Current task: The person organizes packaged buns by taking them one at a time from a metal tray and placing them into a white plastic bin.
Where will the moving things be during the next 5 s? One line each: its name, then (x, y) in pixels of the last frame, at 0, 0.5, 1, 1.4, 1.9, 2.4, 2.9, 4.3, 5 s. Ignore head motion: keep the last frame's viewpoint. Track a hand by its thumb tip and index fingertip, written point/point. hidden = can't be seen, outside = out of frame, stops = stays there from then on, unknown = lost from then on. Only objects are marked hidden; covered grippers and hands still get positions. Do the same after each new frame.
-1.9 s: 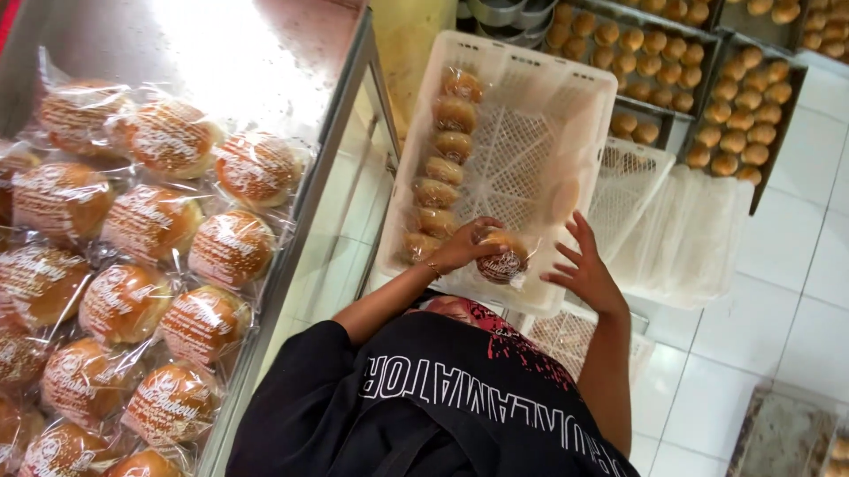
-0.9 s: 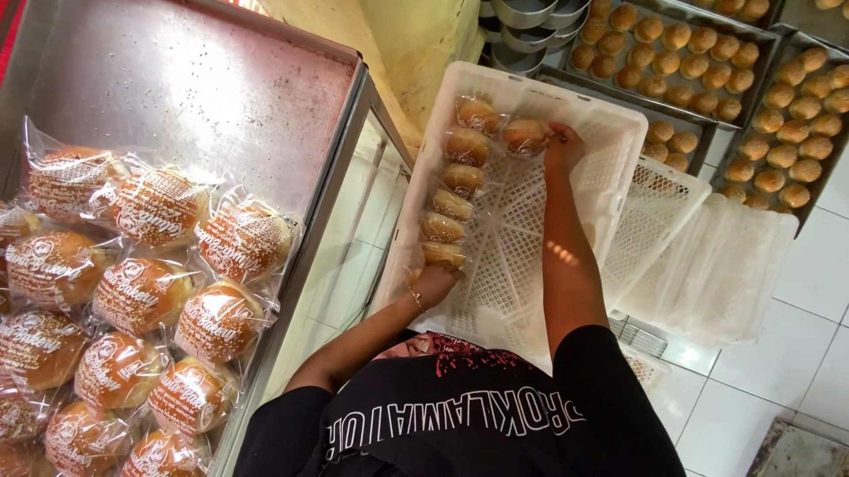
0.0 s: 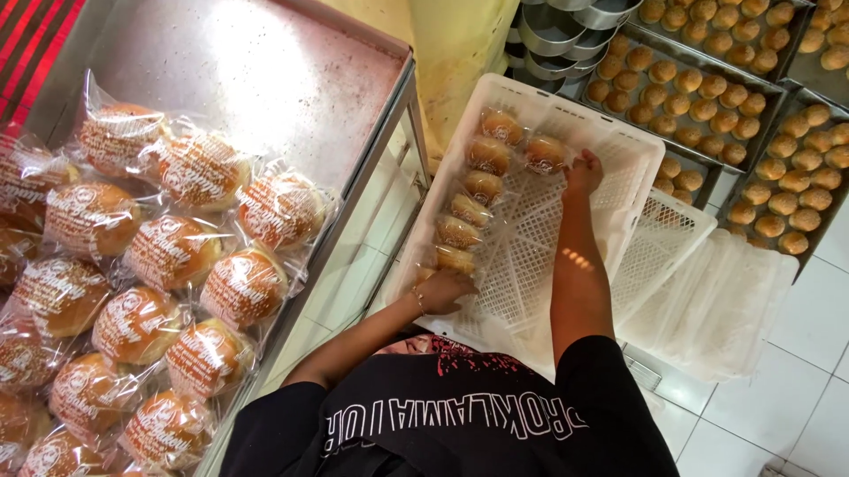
bun in clear printed wrapper: (281, 209) (281, 209) (281, 209) (288, 234) (382, 256) (502, 265) (578, 224) (543, 189) (553, 201)
left hand: (458, 307)/(474, 293) (456, 296)/(464, 276) (390, 282)/(371, 229) (343, 268)/(367, 227) (343, 245)/(366, 212) (473, 225)/(484, 248) (512, 234)/(518, 220) (542, 203)/(541, 206) (487, 244)/(495, 238)
right hand: (576, 158)/(584, 149) (629, 116)/(653, 103) (305, 159)/(321, 134) (302, 162)/(311, 164) (473, 228)/(482, 233) (533, 261)/(542, 259) (594, 228)/(593, 222) (572, 190)/(578, 184) (581, 170)/(592, 164)

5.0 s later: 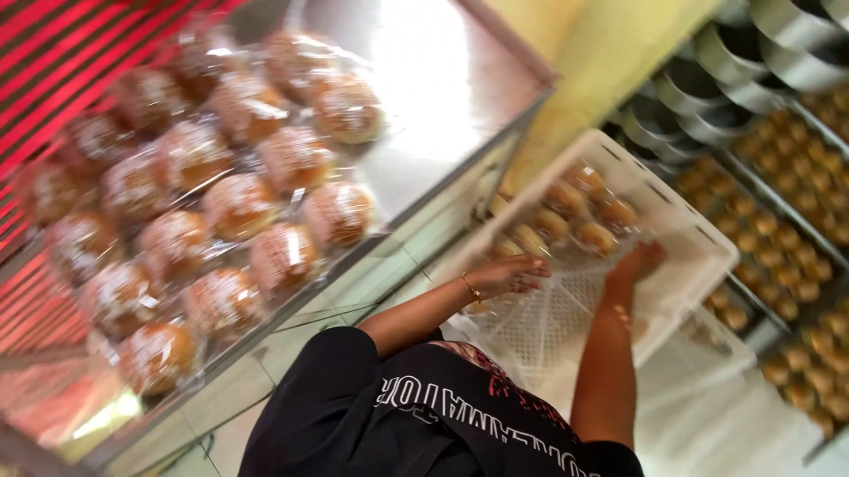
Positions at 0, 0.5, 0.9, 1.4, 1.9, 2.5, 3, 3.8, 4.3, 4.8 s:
bun in clear printed wrapper: (346, 107) (346, 107) (369, 135) (371, 140) (517, 268) (597, 321) (619, 309) (604, 275) stops
left hand: (542, 263)/(548, 262) (415, 270)/(431, 252) (404, 259)/(420, 243) (383, 259)/(396, 249) (501, 237)/(505, 205) (607, 299)/(608, 295) (579, 308)/(587, 295) (542, 354)/(553, 346) (546, 357)/(559, 350) (511, 302)/(522, 284)
right hand: (645, 239)/(657, 238) (490, 90)/(483, 79) (366, 93)/(374, 80) (422, 107)/(428, 104) (562, 252)/(577, 246) (607, 335)/(630, 317) (623, 323)/(622, 319) (618, 287)/(619, 288) (617, 298)/(634, 300) (641, 189)/(676, 188)

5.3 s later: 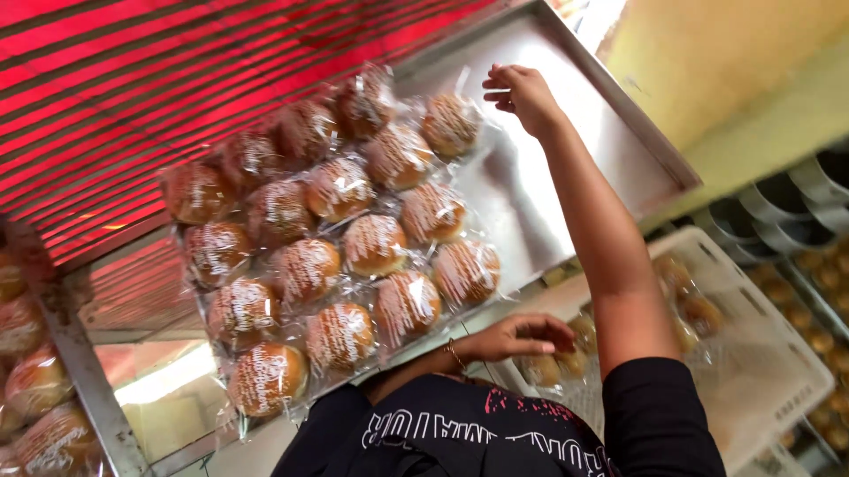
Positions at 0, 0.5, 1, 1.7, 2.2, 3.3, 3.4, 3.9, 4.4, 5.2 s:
bun in clear printed wrapper: (451, 125) (455, 133) (625, 175) (723, 355) (747, 400) (631, 371) (629, 372) (620, 369) (620, 355) (630, 366)
left hand: (549, 350)/(570, 336) (534, 341)/(556, 330) (557, 246)/(579, 221) (692, 317)/(697, 324) (741, 355)/(721, 374) (624, 346)/(622, 342) (620, 346)/(619, 341) (605, 386)/(613, 375) (582, 371)/(588, 362) (500, 330)/(531, 318)
right hand: (499, 66)/(488, 78) (466, 89)/(467, 92) (694, 187)/(692, 180) (751, 408)/(767, 395) (828, 433)/(811, 431) (665, 394)/(661, 391) (663, 394)/(660, 391) (652, 394)/(628, 385) (650, 375)/(626, 371) (746, 314)/(747, 306)

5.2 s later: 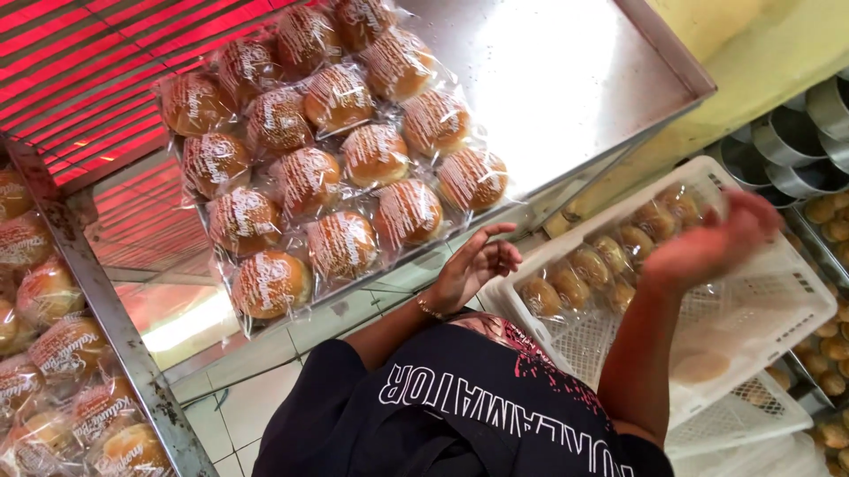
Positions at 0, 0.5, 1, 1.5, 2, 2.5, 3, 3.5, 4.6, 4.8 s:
bun in clear printed wrapper: (472, 179) (470, 186) (586, 232) (677, 314) (678, 323) (624, 313) (607, 322) (594, 323) (601, 317) (601, 317)
left hand: (482, 237)/(516, 228) (495, 253)/(513, 246) (519, 244)/(554, 208) (632, 277)/(627, 288) (651, 288)/(664, 286) (627, 296)/(630, 289) (604, 314)/(632, 300) (607, 319)/(633, 302) (544, 282)/(555, 264) (517, 280)/(527, 263)
right hand: (734, 214)/(737, 205) (516, 207)/(517, 198) (641, 247)/(637, 246) (737, 343)/(733, 333) (707, 353)/(707, 340) (638, 321)/(620, 326) (627, 338)/(615, 339) (571, 335)/(571, 345) (586, 447)/(585, 448) (584, 432)/(577, 428)

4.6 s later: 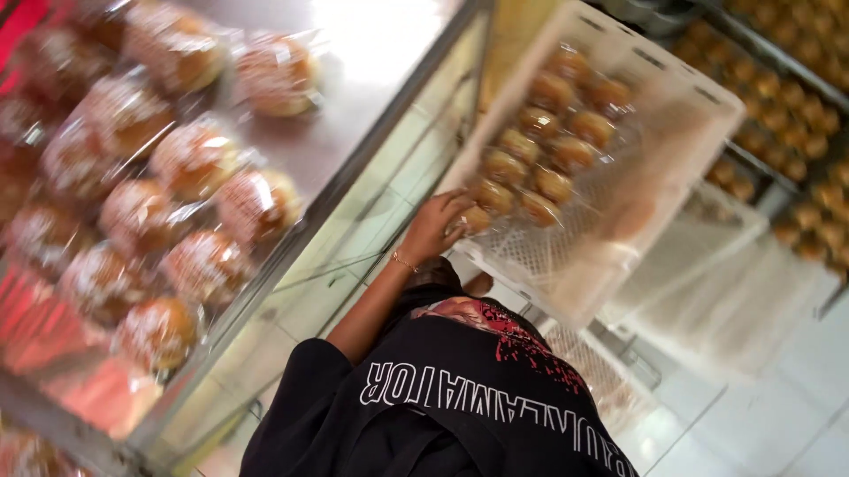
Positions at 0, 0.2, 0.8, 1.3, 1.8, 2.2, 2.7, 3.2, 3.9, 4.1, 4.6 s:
bun in clear printed wrapper: (277, 74) (277, 74) (277, 74) (329, 103) (463, 156) (626, 187) (595, 274) (550, 263) (546, 265) (537, 279) (537, 279)
left hand: (470, 225)/(475, 204) (434, 238)/(438, 218) (365, 296)/(371, 266) (253, 237)/(232, 197) (397, 111)/(418, 124) (588, 130)/(599, 125) (563, 237)/(574, 235) (533, 266)/(558, 251) (540, 257)/(559, 251) (541, 270)/(557, 255) (487, 292)/(499, 259)
right hand: (566, 358)/(565, 359) (560, 345)/(554, 344) (377, 41)/(398, 68) (404, 20)/(400, 32) (563, 102)/(551, 106) (717, 194)/(698, 190) (635, 279)/(632, 280) (573, 267)/(571, 267) (563, 251)/(575, 255) (590, 238)/(625, 240) (527, 158)/(555, 149)

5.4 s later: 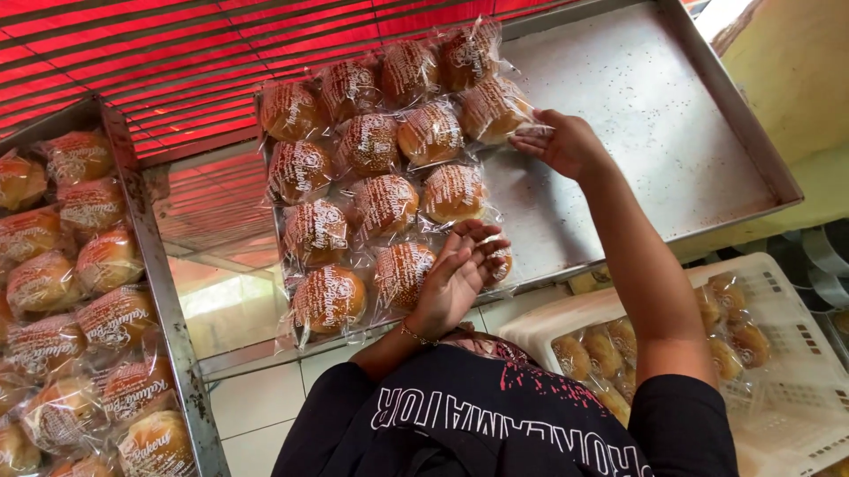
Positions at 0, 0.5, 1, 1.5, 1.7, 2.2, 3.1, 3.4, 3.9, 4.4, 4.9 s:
bun in clear printed wrapper: (495, 110) (605, 165) (770, 367) (780, 406) (770, 388) (742, 394) (707, 390) (702, 405) (666, 408) (702, 421) (701, 441)
left hand: (468, 252)/(481, 224) (532, 260)/(531, 225) (719, 291)/(728, 325) (760, 357)/(754, 360) (761, 344)/(752, 349) (741, 349)/(734, 340) (692, 371)/(707, 358) (677, 369)/(696, 367) (671, 371)/(670, 371) (686, 353)/(676, 364) (700, 387)/(687, 398)
right hand: (534, 117)/(531, 119) (648, 181)/(654, 156) (800, 379)/(820, 371) (811, 469)/outside (768, 448)/(805, 435) (768, 456)/(803, 469) (701, 426)/(733, 422) (699, 441)/(720, 435) (676, 441)/(671, 444) (776, 476)/(753, 466) outside

